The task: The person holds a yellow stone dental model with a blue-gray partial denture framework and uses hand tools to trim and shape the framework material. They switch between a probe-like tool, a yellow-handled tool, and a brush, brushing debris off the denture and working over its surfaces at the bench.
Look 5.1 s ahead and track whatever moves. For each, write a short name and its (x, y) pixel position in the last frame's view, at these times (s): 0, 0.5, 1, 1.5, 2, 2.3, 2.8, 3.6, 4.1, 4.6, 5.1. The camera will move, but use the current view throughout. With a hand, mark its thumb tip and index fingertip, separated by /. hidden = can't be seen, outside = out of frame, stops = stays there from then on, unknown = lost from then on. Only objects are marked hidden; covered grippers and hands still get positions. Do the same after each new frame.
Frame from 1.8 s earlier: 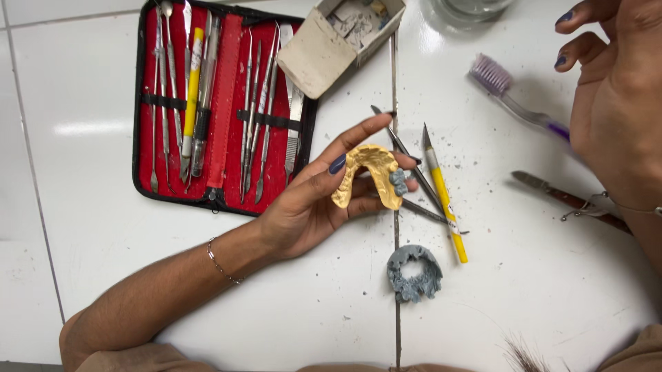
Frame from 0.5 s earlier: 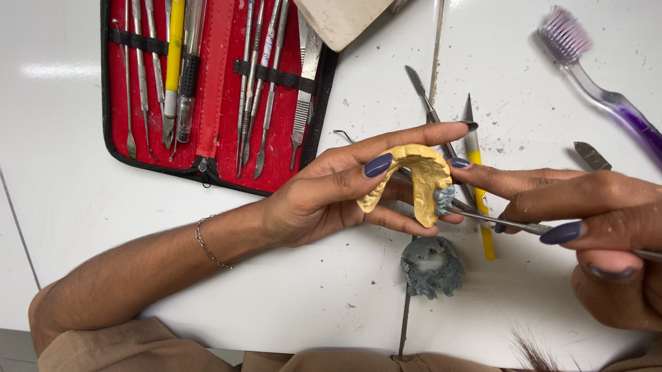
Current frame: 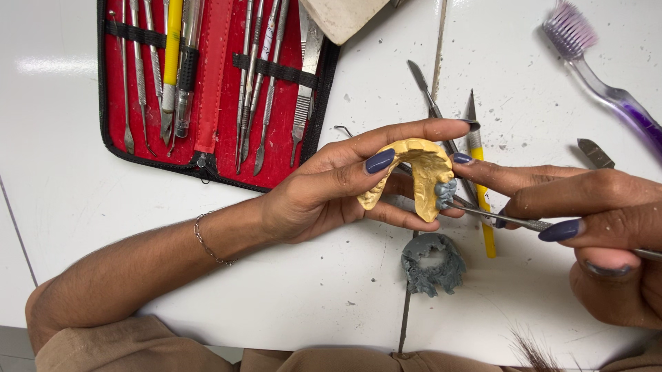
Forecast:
double-ended metal carving probe: (556, 230) (555, 230) (554, 228) (551, 227) (546, 227) (544, 225) (546, 221) (547, 218) (540, 223) (546, 221) (547, 220)
right hand: (562, 250)/(554, 232) (549, 254)/(557, 241) (557, 242)/(570, 249) (540, 248)/(553, 237) (541, 246)/(550, 235) (542, 244)/(549, 233) (545, 243)/(546, 235) (553, 240)/(542, 233) (556, 241)/(543, 233) (549, 238)/(537, 238) (566, 232)/(522, 231)

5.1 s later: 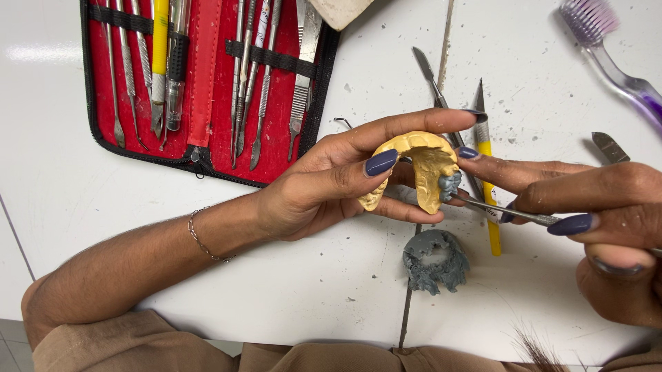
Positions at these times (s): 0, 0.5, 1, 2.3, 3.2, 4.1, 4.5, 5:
double-ended metal carving probe: (562, 223) (569, 219) (564, 228) (569, 229) (570, 233) (566, 233) stops
left hand: (378, 171)/(436, 128) (380, 158)/(438, 125) (374, 150)/(438, 123) (378, 150)/(437, 121) stops
right hand: (583, 238)/(533, 233) (544, 228)/(523, 246) (547, 236)/(519, 251) (543, 236)/(517, 249) (538, 241)/(514, 252) (537, 243)/(515, 253) stops

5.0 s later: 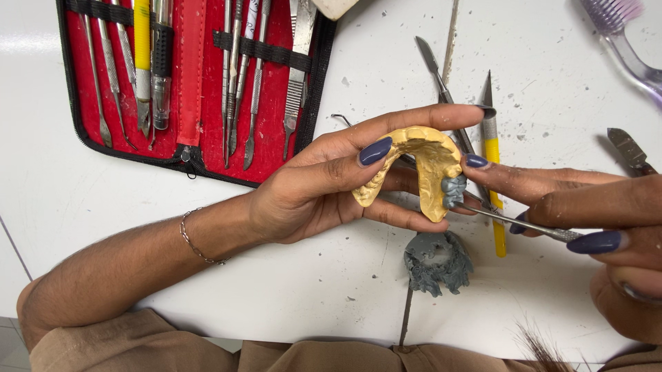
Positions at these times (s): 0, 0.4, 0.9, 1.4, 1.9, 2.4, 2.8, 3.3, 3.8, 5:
double-ended metal carving probe: (575, 238) (580, 240) (581, 236) (580, 234) (576, 239) (574, 239) (574, 239) (577, 237) (579, 239) (653, 142)
left hand: (378, 161)/(437, 121) (376, 163)/(439, 121) (376, 163)/(440, 122) (377, 165)/(438, 120) (377, 161)/(439, 120) (379, 165)/(439, 123) (377, 162)/(438, 122) (377, 162)/(437, 121) (379, 162)/(439, 123) (386, 144)/(448, 87)
right hand: (543, 252)/(520, 256) (542, 253)/(519, 256) (540, 255)/(519, 257) (541, 256)/(519, 257) (536, 257)/(518, 258) (536, 259)/(519, 259) (535, 260)/(519, 259) (533, 262)/(519, 261) (531, 265)/(517, 261) (599, 134)/(587, 154)

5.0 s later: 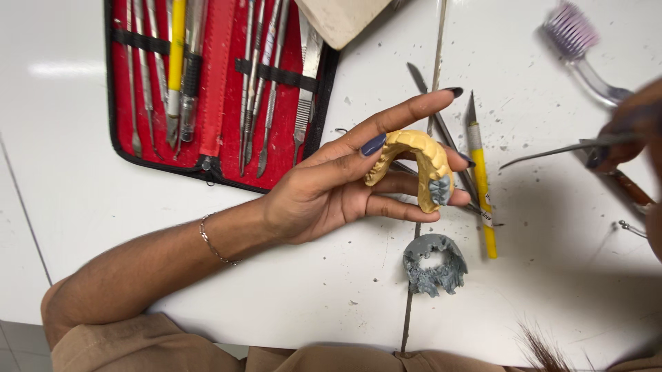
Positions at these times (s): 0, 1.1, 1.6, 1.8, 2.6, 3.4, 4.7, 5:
yellow dental model with blue-gray teeth: (417, 163) (406, 174) (415, 142) (404, 139) (404, 180) (427, 206) (431, 221) (430, 220)
double-ended metal carving probe: (598, 144) (508, 124) stops
yellow-handled craft knife: (481, 178) (481, 178) (481, 178) (481, 178) (518, 216) (599, 216) (614, 235) (609, 235)
left hand: (380, 146)/(432, 102) (412, 226)/(419, 134) (363, 147)/(413, 82) (337, 126)/(423, 85) (388, 231)/(418, 127) (406, 250)/(440, 185) (404, 277)/(443, 175) (403, 273)/(440, 175)
right hand: (560, 140)/(557, 159) (508, 163)/(552, 173) (610, 146)/(646, 160) (622, 181)/outside (524, 183)/(522, 164) (556, 241)/(580, 212) (573, 243)/(579, 260) (565, 241)/(572, 262)

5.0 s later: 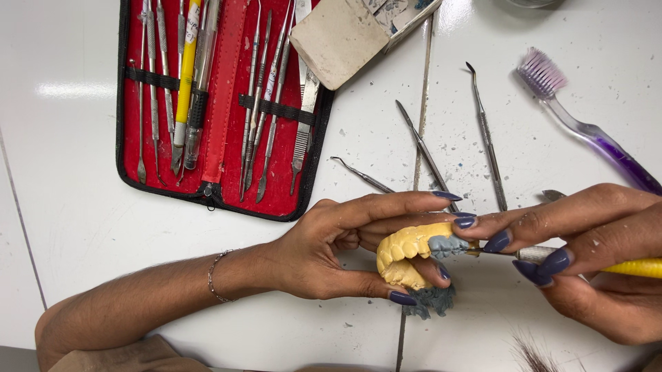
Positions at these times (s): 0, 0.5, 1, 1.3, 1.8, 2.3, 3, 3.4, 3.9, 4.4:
yellow-handled craft knife: (581, 260) (578, 259) (572, 260) (571, 263) (573, 262) (573, 263) (573, 271) (570, 274) outside (631, 241)
left hand: (394, 298)/(425, 207) (392, 297)/(426, 207) (393, 296)/(422, 210) (394, 296)/(424, 214) (392, 296)/(424, 225) (394, 298)/(424, 236) (394, 295)/(424, 244) (395, 294)/(424, 243) (395, 309)/(434, 228) (394, 301)/(431, 208)
right hand: (538, 268)/(545, 287) (545, 269)/(548, 290) (543, 268)/(548, 296) (541, 271)/(544, 288) (544, 276)/(546, 269) (547, 278)/(548, 273) (539, 279)/(548, 286) (537, 281)/(545, 279) (647, 240)/(597, 240) (562, 242)/(580, 214)

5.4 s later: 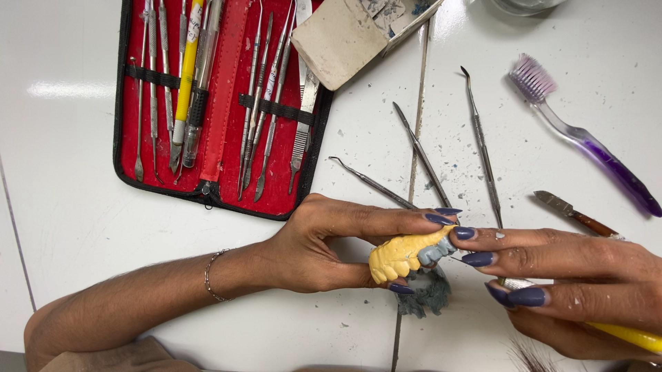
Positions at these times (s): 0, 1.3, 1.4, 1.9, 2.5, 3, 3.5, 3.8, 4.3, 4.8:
yellow dental model with blue-gray teeth: (412, 253) (412, 253) (412, 253) (411, 246) (408, 237) (402, 232) (398, 226) stops
yellow-handled craft knife: (567, 310) (569, 306) (565, 312) (568, 301) (640, 243) (582, 272) (561, 283) (561, 287) (563, 285) (560, 280)
left hand: (392, 286)/(417, 233) (391, 284)/(418, 231) (391, 284)/(418, 231) (392, 288)/(419, 218) (384, 295)/(428, 203) (381, 281)/(427, 192) (374, 269)/(419, 190) (368, 262)/(419, 187) stops
right hand: (501, 312)/(498, 297) (498, 315)/(513, 294) (491, 308)/(492, 297) (490, 304)/(511, 271) (602, 245)/(605, 212) (510, 271)/(525, 249) (494, 291)/(496, 263) (524, 282)/(504, 258) (516, 273)/(493, 233) (508, 289)/(516, 263)

